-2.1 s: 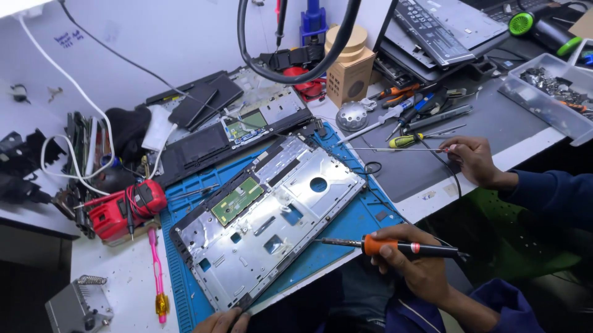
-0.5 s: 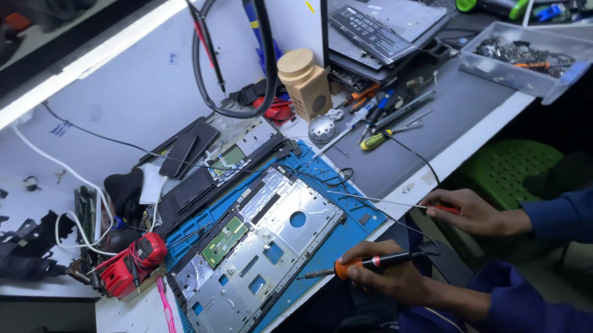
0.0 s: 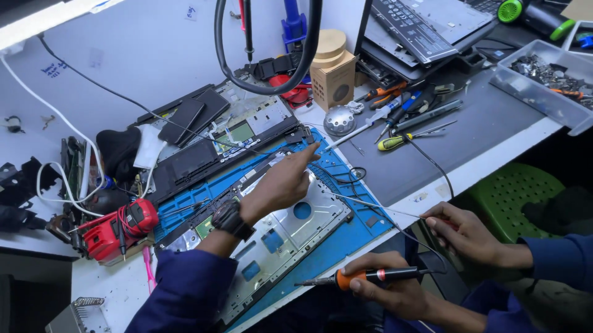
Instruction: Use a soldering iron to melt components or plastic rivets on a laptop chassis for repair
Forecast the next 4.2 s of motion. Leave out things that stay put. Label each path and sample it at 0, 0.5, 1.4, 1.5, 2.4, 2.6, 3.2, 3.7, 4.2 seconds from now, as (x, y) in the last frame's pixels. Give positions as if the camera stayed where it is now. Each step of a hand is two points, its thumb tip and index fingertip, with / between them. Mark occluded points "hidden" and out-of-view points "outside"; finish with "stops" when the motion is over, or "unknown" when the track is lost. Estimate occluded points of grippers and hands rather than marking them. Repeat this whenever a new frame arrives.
orange and black soldering iron: (354, 278) (352, 276) (334, 240) (331, 241) (341, 239) (353, 225) (398, 227) (388, 218) (372, 218)
left hand: (304, 173)/(319, 143) (299, 168)/(317, 134) (261, 303)/(247, 272) (266, 308)/(249, 275) (265, 296)/(269, 272) (271, 301)/(276, 274) (267, 300)/(274, 275) stops
right hand: (353, 282)/(344, 273) (349, 280)/(341, 272) (340, 244)/(330, 233) (335, 243)/(326, 235) (344, 228)/(339, 235) (364, 229)/(353, 220) (404, 229)/(404, 218) (385, 219)/(391, 210) (367, 226)/(369, 212)

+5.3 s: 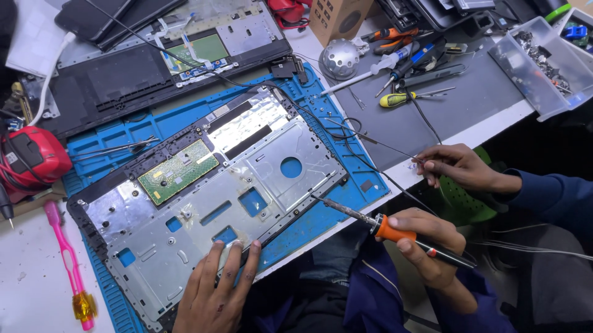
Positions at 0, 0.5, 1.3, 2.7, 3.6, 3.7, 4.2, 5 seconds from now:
orange and black soldering iron: (394, 232) (392, 238) (398, 219) (385, 232) (399, 274) (398, 275) (389, 260) (348, 167)
left hand: (249, 278)/(258, 245) (246, 278)/(258, 245) (246, 277)/(258, 245) (246, 278)/(258, 244) (339, 160)/(326, 171) (342, 169)/(328, 170) outside (82, 241)/(64, 253)
right hand: (400, 242)/(391, 221) (403, 248)/(391, 227) (410, 227)/(395, 209) (405, 244)/(380, 222) (412, 267)/(384, 263) (410, 268)/(383, 264) (404, 253)/(381, 247) (358, 161)/(344, 154)

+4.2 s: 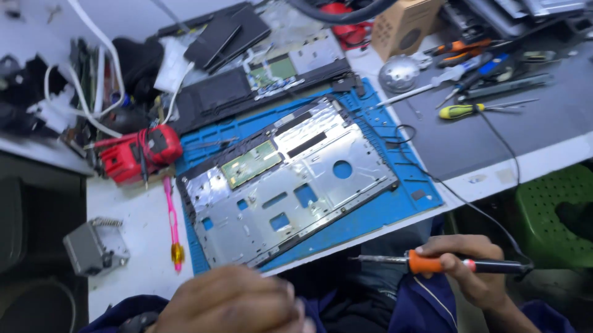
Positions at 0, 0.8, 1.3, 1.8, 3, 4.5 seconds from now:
orange and black soldering iron: (430, 264) (400, 174) (383, 183) (255, 230) (231, 256) (317, 170)
left hand: (322, 319)/(316, 326) (187, 199)/(177, 205) (160, 158)/(139, 165) (183, 143)/(190, 148) (181, 145)/(188, 147) (188, 146)/(190, 151)
right hand: (445, 258)/(424, 252) (410, 169)/(397, 162) (406, 176)/(381, 175) (259, 234)/(255, 223) (230, 271)/(225, 249) (318, 163)/(316, 163)

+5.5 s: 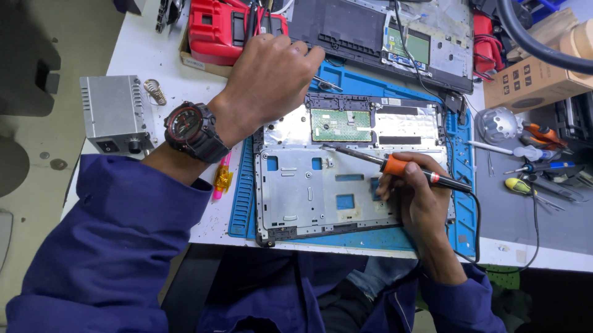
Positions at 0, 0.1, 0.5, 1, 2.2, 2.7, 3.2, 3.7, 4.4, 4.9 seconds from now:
orange and black soldering iron: (397, 166) (394, 169) (393, 169) (396, 169) (398, 168) (410, 168) (400, 171) (402, 170) (403, 172) (401, 175)
left hand: (300, 62)/(300, 70) (301, 61)/(300, 68) (302, 62)/(299, 71) (298, 61)/(299, 71) (302, 63)/(300, 71) (303, 61)/(298, 72) (303, 61)/(299, 71) (305, 62)/(299, 72) (301, 63)/(299, 73) (295, 68)/(297, 82)
right hand: (408, 165)/(395, 156) (402, 167)/(390, 158) (401, 167)/(391, 160) (403, 167)/(392, 161) (408, 166)/(395, 159) (418, 163)/(406, 160) (407, 168)/(398, 163) (409, 168)/(399, 163) (409, 169)/(399, 163) (407, 174)/(399, 168)

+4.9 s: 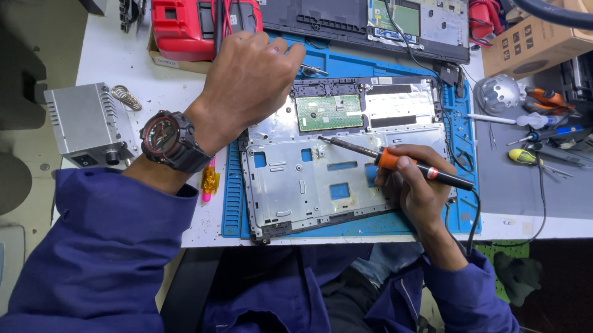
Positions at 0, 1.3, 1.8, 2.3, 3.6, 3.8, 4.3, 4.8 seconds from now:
orange and black soldering iron: (394, 161) (416, 160) (416, 160) (427, 160) (421, 165) (425, 163) (421, 164) (420, 164)
left hand: (271, 57)/(276, 72) (277, 65)/(279, 76) (276, 64)/(276, 79) (281, 64)/(276, 78) (279, 65)/(275, 78) (278, 66)/(274, 80) (280, 69)/(274, 82) (282, 69)/(277, 81)
right hand: (400, 159)/(392, 153) (426, 157)/(416, 154) (426, 157)/(416, 155) (436, 158)/(427, 153) (428, 168)/(422, 157) (435, 161)/(425, 158) (430, 161)/(422, 157) (429, 162)/(422, 156)

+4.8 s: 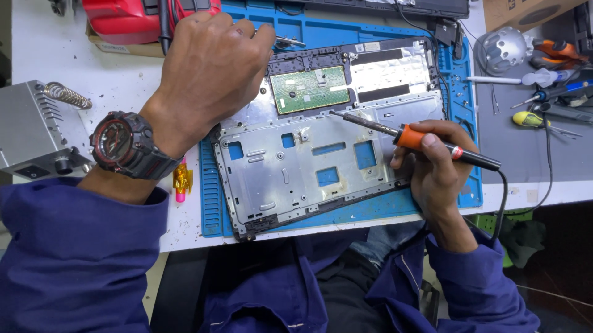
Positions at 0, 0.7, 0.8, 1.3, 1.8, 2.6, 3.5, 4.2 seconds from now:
orange and black soldering iron: (413, 140) (408, 140) (405, 139) (411, 140) (428, 123) (405, 138) (408, 137) (425, 130)
right hand: (423, 137)/(415, 131) (419, 137)/(409, 131) (415, 137)/(405, 130) (420, 143)/(417, 126) (452, 130)/(437, 118) (416, 145)/(413, 131) (417, 142)/(413, 130) (447, 119)/(426, 123)

